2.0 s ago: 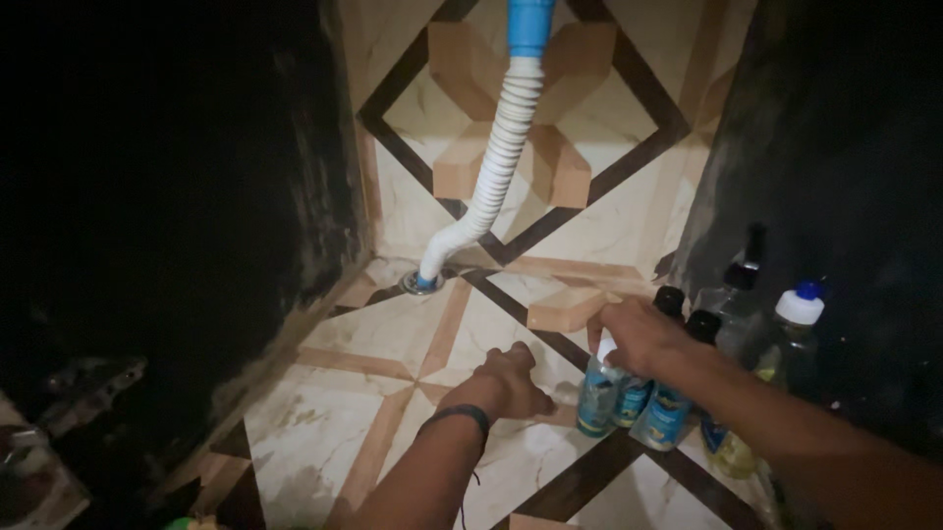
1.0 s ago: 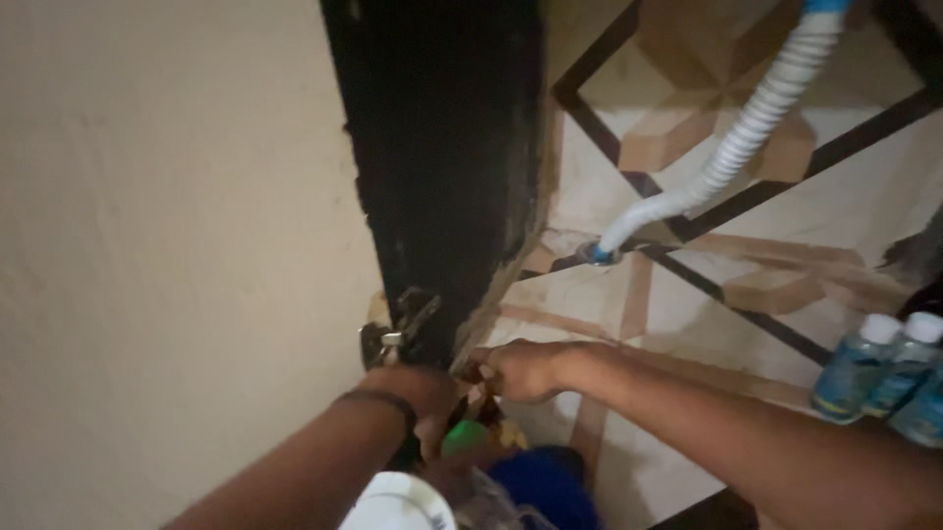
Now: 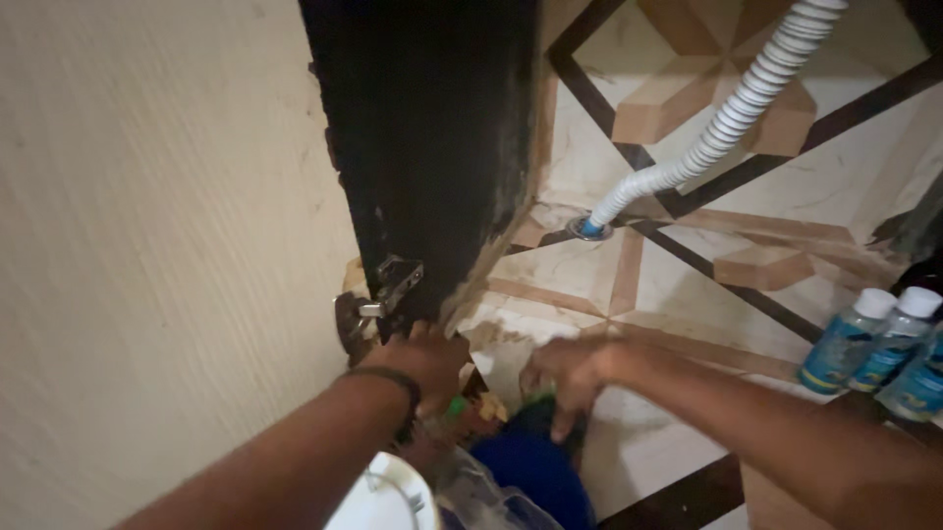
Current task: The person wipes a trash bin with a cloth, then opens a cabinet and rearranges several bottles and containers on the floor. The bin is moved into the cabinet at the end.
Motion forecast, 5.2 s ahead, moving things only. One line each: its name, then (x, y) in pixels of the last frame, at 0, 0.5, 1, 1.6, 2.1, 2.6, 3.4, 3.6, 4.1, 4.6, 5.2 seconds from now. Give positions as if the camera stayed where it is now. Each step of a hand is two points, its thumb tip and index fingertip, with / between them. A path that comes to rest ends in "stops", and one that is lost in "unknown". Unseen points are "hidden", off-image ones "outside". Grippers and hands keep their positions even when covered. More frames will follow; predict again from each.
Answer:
black oval scrub brush with green bristles: (539, 412) (668, 173) (721, 316) (691, 347) (691, 364) (711, 371) stops
round blue scrubber: (533, 474) (533, 474) (534, 485) (536, 498) (574, 315) (592, 310) (678, 336) (682, 335) (699, 317) stops
white lidded plastic tub: (383, 499) (383, 499) (383, 499) (383, 499) (383, 499) (383, 499) (383, 499) (383, 499) (383, 499) (383, 499) outside
left hand: (439, 412)/(458, 351) (638, 215)/(591, 197) (670, 387)/(646, 352) (524, 498)/(555, 462) (550, 309)/(527, 274) (571, 287)/(533, 296) (565, 361)/(546, 325) (521, 402)/(521, 364) (449, 467)/(442, 430) (389, 409)/(384, 387) (219, 432)/(266, 410)
right hand: (563, 431)/(534, 394) (687, 120)/(688, 113) (684, 294)/(708, 292) (685, 372)/(686, 355) (710, 416)/(656, 383) (596, 302)/(600, 270) (705, 343)/(711, 319) (676, 352)/(682, 315) (559, 397)/(532, 354) (478, 363)/(482, 328) outside/(251, 514)

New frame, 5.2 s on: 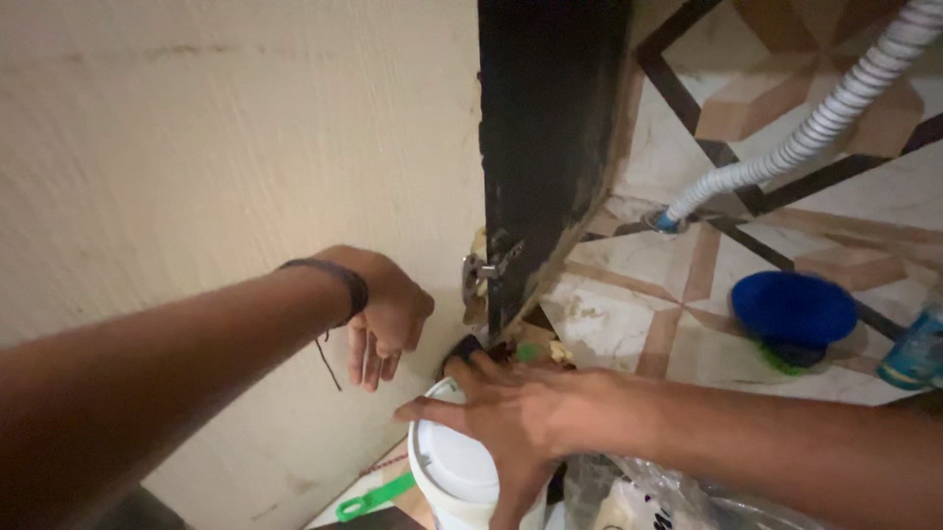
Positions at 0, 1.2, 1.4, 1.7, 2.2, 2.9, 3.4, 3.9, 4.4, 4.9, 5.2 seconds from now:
white lidded plastic tub: (461, 464) outside outside outside outside (844, 183) (883, 282) (871, 299) stops
small jar with green lid: (530, 355) (530, 355) (530, 355) (530, 355) (530, 355) (530, 355) (530, 355) (530, 355) (530, 355) (517, 354) (561, 326)
pink bottle brush: (501, 381) (501, 381) (501, 381) (501, 381) (501, 381) (501, 381) (501, 381) (501, 381) (501, 381) (466, 386) (514, 364)
left hand: (376, 347)/(399, 342) outside outside/(942, 334) outside (927, 415)/(900, 411) (754, 253)/(748, 195) (752, 286)/(724, 230) (687, 292)/(669, 234) (493, 353)/(527, 319) (489, 380)/(511, 355) (505, 367)/(518, 353)
right hand: outside/(397, 409) outside/(942, 262) outside outside outside/(905, 334) (799, 211)/(867, 104) (831, 296)/(862, 232) (778, 275)/(798, 221) (558, 354)/(544, 310) (543, 401)/(521, 344) (583, 368)/(557, 321)

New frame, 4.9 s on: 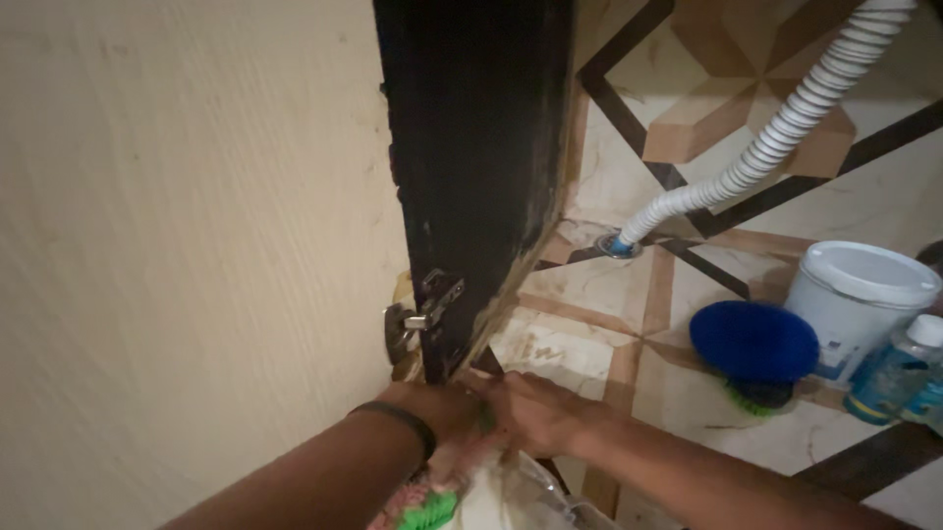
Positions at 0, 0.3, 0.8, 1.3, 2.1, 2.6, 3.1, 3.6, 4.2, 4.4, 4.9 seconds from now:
round blue scrubber: (754, 342) (754, 342) (754, 342) (754, 342) (754, 342) (754, 342) (754, 342) (794, 380) (704, 337) (702, 337) (710, 347)
small jar with green lid: (485, 421) (541, 397) (815, 298) outside (930, 502) outside stops
pink bottle brush: (420, 487) (482, 450) (499, 469) (519, 490) (519, 490) (609, 520) (730, 235) (911, 290) (873, 293) (855, 348) (821, 364)
left hand: (451, 456)/(476, 415) (470, 438)/(484, 414) (709, 392)/(671, 268) outside/(875, 316) (624, 515)/(647, 481) (543, 505)/(556, 455) (652, 265)/(630, 229) (798, 351)/(739, 288) (741, 398)/(741, 376) (720, 408)/(736, 384) (707, 426)/(733, 390)
right hand: (518, 468)/(486, 395) (568, 435)/(530, 373) (750, 291)/(760, 271) (895, 309)/(882, 309) (850, 452)/(818, 403) (591, 490)/(584, 459) (745, 209)/(748, 189) (840, 307)/(842, 270) (807, 373)/(794, 358) (774, 382)/(771, 384) (753, 415)/(745, 379)

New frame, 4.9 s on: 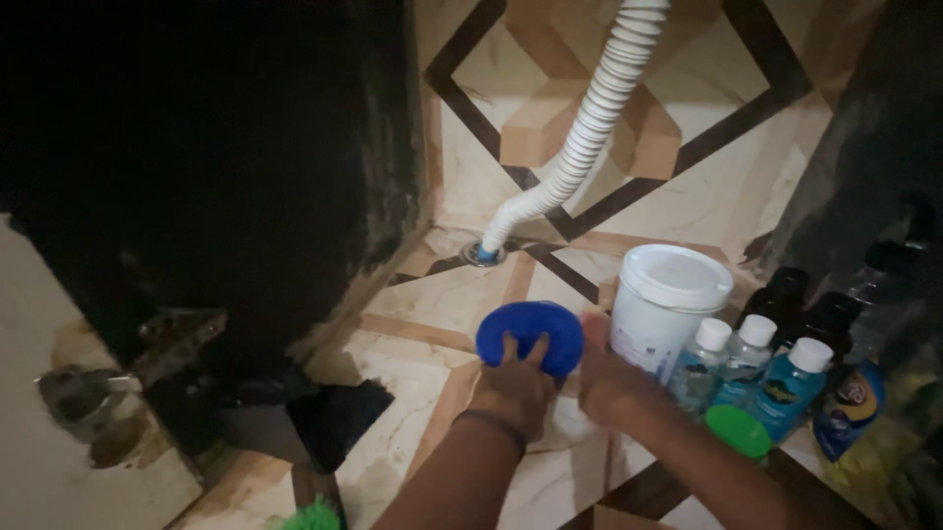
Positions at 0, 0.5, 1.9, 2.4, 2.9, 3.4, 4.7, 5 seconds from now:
black oval scrub brush with green bristles: (569, 416) (569, 416) (569, 416) (569, 416) (569, 416) (569, 416) (519, 363) (519, 377)
round blue scrubber: (530, 339) (511, 339) (496, 355) (496, 355) (496, 355) (496, 355) (529, 314) (527, 328)
pink bottle brush: (595, 347) (557, 406) stops
folded black plastic bag: (306, 423) (306, 423) (339, 431) (331, 330) (451, 171) (483, 253) (538, 418) (536, 415)
left hand: (532, 416)/(560, 376) (389, 458)/(400, 367) (336, 417)/(333, 391) (332, 305)/(335, 270) (400, 59)/(438, 90) (453, 201)/(427, 177) (504, 385)/(489, 351) (485, 372)/(484, 365)
right hand: (583, 396)/(580, 361) (495, 390)/(470, 325) (379, 377)/(407, 375) (370, 281)/(384, 289) (521, 143)/(504, 123) (541, 197)/(530, 212) (545, 314)/(546, 330) (537, 327)/(552, 336)

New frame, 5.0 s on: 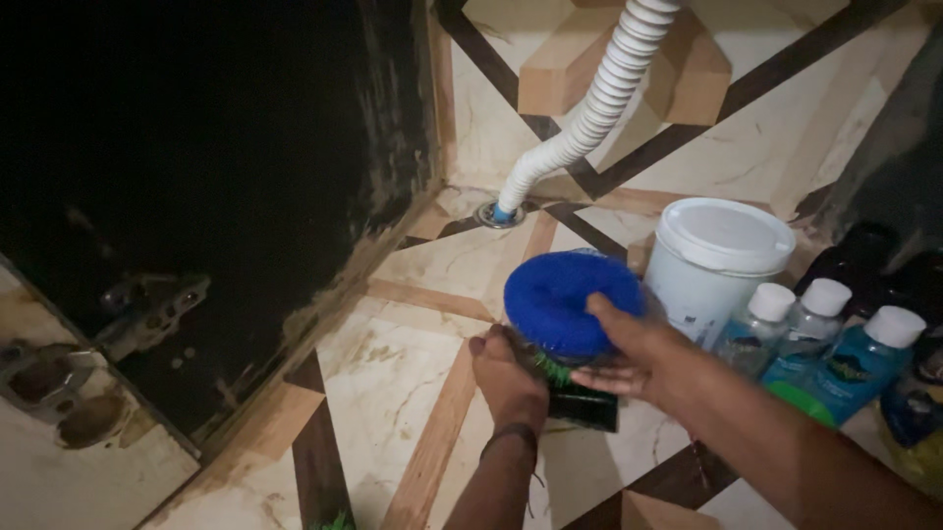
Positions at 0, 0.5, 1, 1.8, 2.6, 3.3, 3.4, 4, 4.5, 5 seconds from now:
black oval scrub brush with green bristles: (564, 362) (552, 386) (573, 370) stops
round blue scrubber: (573, 302) (567, 332) (565, 295) (539, 381) (553, 302) (526, 320) (525, 308) (566, 308) (557, 308) (539, 309)
folded black plastic bag: (581, 403) (582, 389) (584, 374) stops
green long-handled brush: (339, 523) (339, 523) (339, 523) (477, 231) (626, 327) (642, 369) (639, 380) (652, 375) (642, 376) hidden
left hand: (519, 351)/(518, 343) (504, 349)/(492, 351) (402, 458)/(397, 420) (349, 161)/(341, 159) (560, 346)/(566, 311) (536, 332)/(537, 304) (539, 324)/(540, 294) (557, 335)/(582, 287) (555, 343)/(576, 281) (460, 516)/(421, 407)
right hand: (587, 301)/(601, 311) (576, 334)/(599, 324) (563, 294)/(599, 309) (481, 213)/(444, 262) (609, 346)/(614, 317) (638, 382)/(629, 371) (638, 394)/(628, 382) (626, 355)/(635, 305) (608, 375)/(615, 302) (585, 441)/(628, 398)

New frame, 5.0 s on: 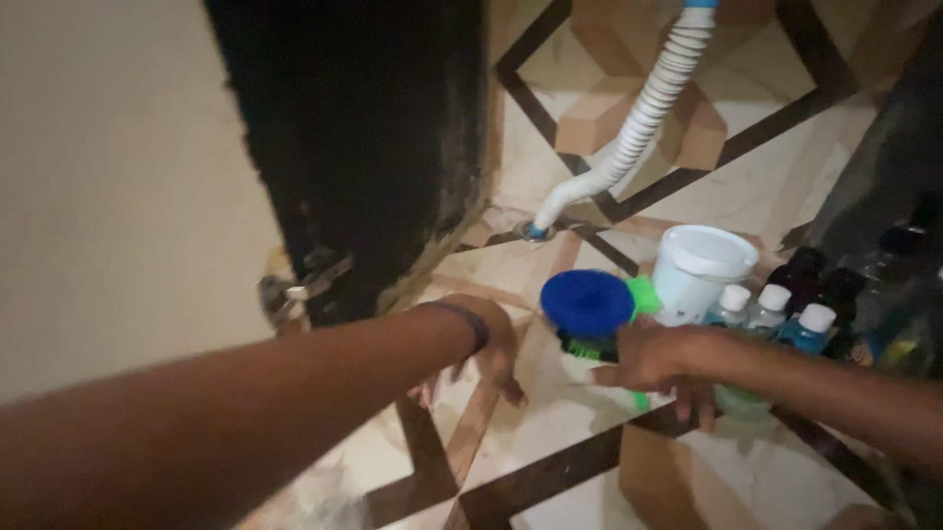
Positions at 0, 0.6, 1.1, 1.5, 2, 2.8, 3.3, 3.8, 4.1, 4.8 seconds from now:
clear plastic packet of napkins: (324, 498) (437, 477) (584, 260) (689, 255) (625, 279) (435, 280) (409, 308) (353, 305) stops
left hand: (514, 417)/(482, 357) (457, 399)/(443, 364) (525, 111)/(536, 143) (657, 270)/(655, 84) (621, 275)/(596, 212) (428, 321)/(409, 291) (371, 291)/(364, 265) outside outside outside
right hand: (598, 384)/(631, 362) (470, 368)/(501, 364) (614, 179)/(607, 171) (701, 177)/(698, 171) (657, 301)/(627, 206) (439, 336)/(448, 282) (402, 277)/(411, 258) outside outside outside

